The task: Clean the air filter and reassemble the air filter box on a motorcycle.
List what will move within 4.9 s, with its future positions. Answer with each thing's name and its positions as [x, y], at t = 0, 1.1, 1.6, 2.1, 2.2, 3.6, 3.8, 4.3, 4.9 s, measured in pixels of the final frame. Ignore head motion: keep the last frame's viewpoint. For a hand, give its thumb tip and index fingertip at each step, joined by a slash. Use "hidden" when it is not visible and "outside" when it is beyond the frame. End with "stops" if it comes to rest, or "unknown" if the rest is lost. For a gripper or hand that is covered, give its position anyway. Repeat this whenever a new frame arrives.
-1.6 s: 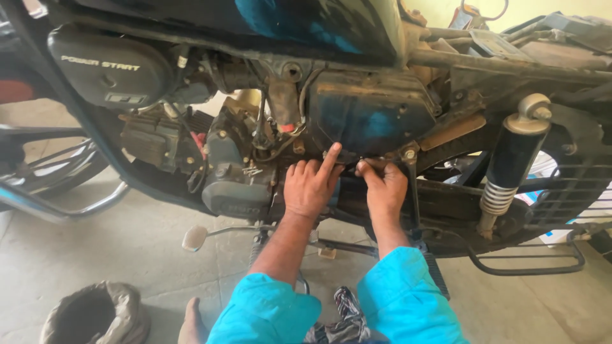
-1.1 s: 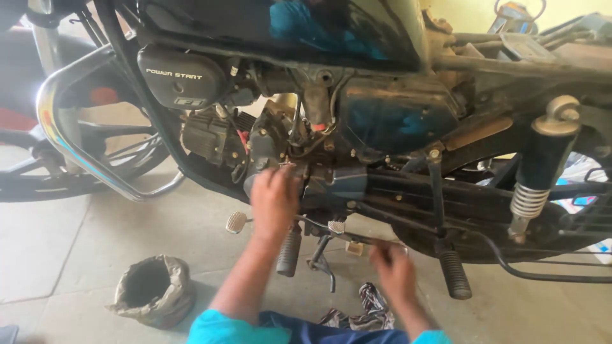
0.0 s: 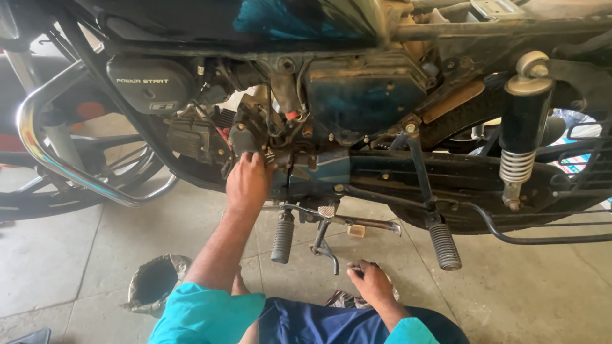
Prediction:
small metal screw: hidden [394, 180] [442, 80] stops
left hand: [272, 165]/[259, 162] [364, 192]/[354, 177] [412, 65]/[405, 19] [409, 69]/[400, 31] [409, 71]/[399, 35] [338, 196]/[332, 168] [268, 177]/[260, 161] [270, 159]/[263, 158] [277, 174]/[269, 167]
right hand: [349, 270]/[352, 265] [401, 188]/[399, 187] [443, 88]/[448, 84] [439, 88]/[445, 88] [440, 89]/[445, 88] [435, 82]/[444, 89] [429, 107]/[442, 92] [388, 274]/[394, 265] [386, 276]/[388, 264]

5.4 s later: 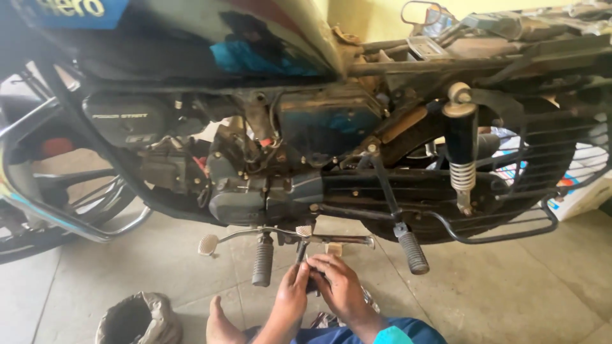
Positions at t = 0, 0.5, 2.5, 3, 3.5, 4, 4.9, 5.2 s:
small metal screw: hidden [311, 259] hidden [308, 307] [321, 220] [272, 126] stops
left hand: [304, 266]/[314, 267] [309, 273]/[318, 268] [260, 294]/[252, 298] [303, 308]/[311, 311] [278, 205]/[265, 194] [252, 129]/[239, 120] [251, 128]/[239, 119] [255, 128]/[245, 119]
right hand: [313, 273]/[311, 259] [311, 263]/[310, 257] [349, 275]/[353, 260] [312, 320]/[309, 305] [320, 228]/[320, 222] [266, 136]/[262, 128] [260, 128]/[261, 121] [262, 127]/[264, 120]

